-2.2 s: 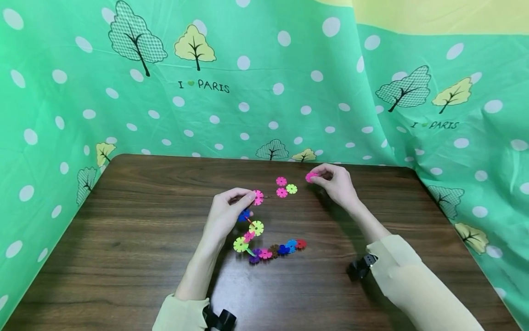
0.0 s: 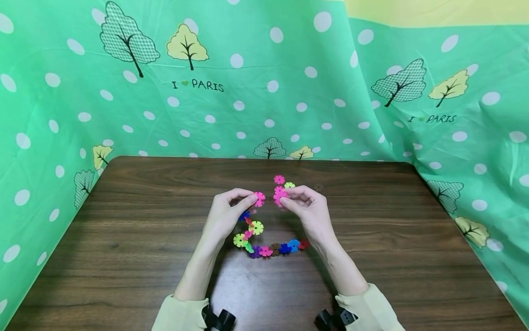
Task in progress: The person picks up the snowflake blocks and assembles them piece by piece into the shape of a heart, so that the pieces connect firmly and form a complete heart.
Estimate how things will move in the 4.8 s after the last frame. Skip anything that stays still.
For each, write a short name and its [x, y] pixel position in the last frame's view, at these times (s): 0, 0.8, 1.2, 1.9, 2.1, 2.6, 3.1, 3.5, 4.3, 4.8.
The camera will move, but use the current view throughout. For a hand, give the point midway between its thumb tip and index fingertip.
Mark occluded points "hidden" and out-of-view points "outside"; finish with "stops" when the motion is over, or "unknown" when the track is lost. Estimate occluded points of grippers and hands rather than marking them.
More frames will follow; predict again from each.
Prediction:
multicolored snowflake block chain: [249, 234] [247, 231] [250, 234] [253, 235] [256, 234] [258, 234] [256, 242] stops
pink snowflake block: [281, 199] [281, 200] [282, 196] [278, 192] [277, 190] [275, 191] [265, 195] [262, 197] stops
right hand: [289, 197] [291, 199] [290, 198] [289, 191] [289, 188] [287, 188] [277, 193] [276, 193] [293, 181] [306, 177]

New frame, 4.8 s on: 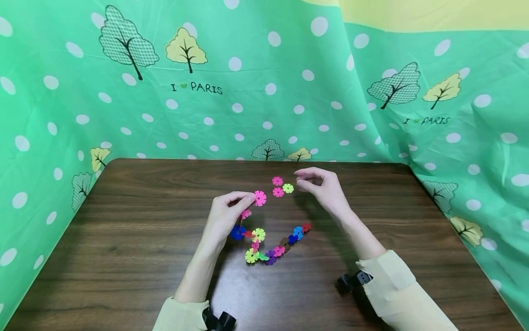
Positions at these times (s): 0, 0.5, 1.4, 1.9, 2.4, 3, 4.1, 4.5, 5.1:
brown snowflake block: [316, 190] [316, 190] [316, 187] [316, 187] [313, 181] [299, 175] [271, 189] [269, 191] [267, 192]
right hand: [304, 178] [316, 180] [323, 186] [324, 188] [322, 181] [309, 175] [281, 188] [278, 192] [277, 193]

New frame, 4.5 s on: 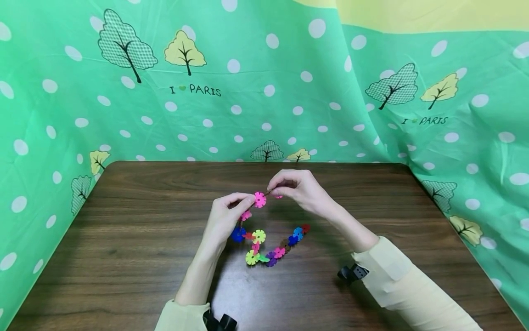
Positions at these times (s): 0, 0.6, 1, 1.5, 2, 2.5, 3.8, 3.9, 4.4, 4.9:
multicolored snowflake block chain: [256, 248] [256, 249] [254, 250] [254, 248] [255, 249] [254, 248] [252, 247] [252, 247] [248, 245] [242, 242]
pink snowflake block: [260, 200] [259, 200] [258, 201] [258, 199] [257, 199] [257, 200] [254, 198] [254, 198] [251, 197] [243, 194]
brown snowflake block: [268, 192] [267, 193] [264, 194] [263, 192] [263, 191] [263, 191] [262, 191] [262, 191] [257, 189] [249, 186]
left hand: [263, 199] [263, 200] [262, 200] [261, 199] [263, 198] [261, 197] [260, 196] [259, 196] [255, 194] [247, 192]
right hand: [277, 193] [277, 194] [274, 196] [273, 194] [273, 190] [283, 180] [295, 187] stops

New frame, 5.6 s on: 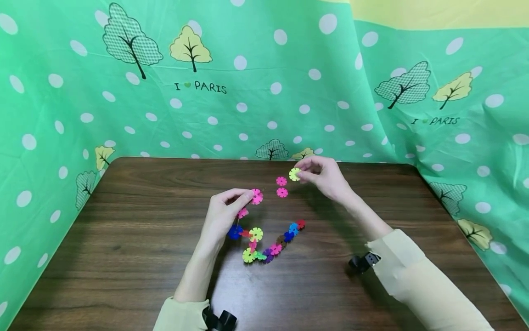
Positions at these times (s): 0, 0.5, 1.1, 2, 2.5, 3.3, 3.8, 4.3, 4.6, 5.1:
yellow-green snowflake block: [294, 174] [280, 179] [278, 184] [274, 185] [274, 188] [276, 190] [275, 190] [276, 189] [277, 187] [280, 187]
right hand: [304, 173] [291, 177] [288, 182] [286, 185] [286, 188] [287, 189] [286, 189] [287, 189] [287, 186] [291, 186]

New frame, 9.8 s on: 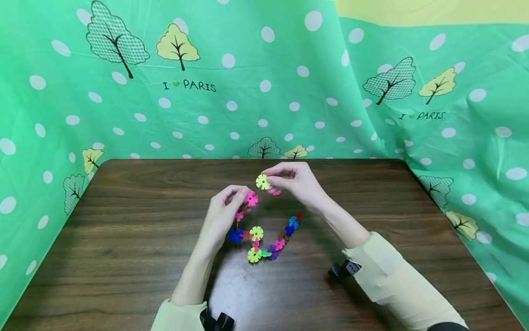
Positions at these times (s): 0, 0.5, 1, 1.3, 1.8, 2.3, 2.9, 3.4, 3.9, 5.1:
multicolored snowflake block chain: [256, 245] [259, 252] [259, 253] [253, 254] [251, 254] [251, 254] [252, 256] [256, 260] stops
pink snowflake block: [251, 199] [243, 210] [239, 212] [235, 212] [233, 211] [234, 212] [237, 214] [242, 217] stops
brown snowflake block: [257, 190] [247, 200] [243, 202] [240, 201] [238, 201] [240, 202] [243, 204] [249, 207] stops
yellow-green snowflake block: [263, 182] [251, 190] [247, 192] [245, 192] [244, 192] [245, 193] [248, 194] [255, 198] stops
pink snowflake block: [275, 191] [275, 191] [275, 191] [275, 191] [274, 191] [278, 190] [275, 180] [266, 184] [263, 190] [260, 191]
right hand: [273, 178] [261, 185] [268, 179] [278, 179] [280, 191] [285, 191] [285, 178] [276, 183] [271, 189] [266, 191]

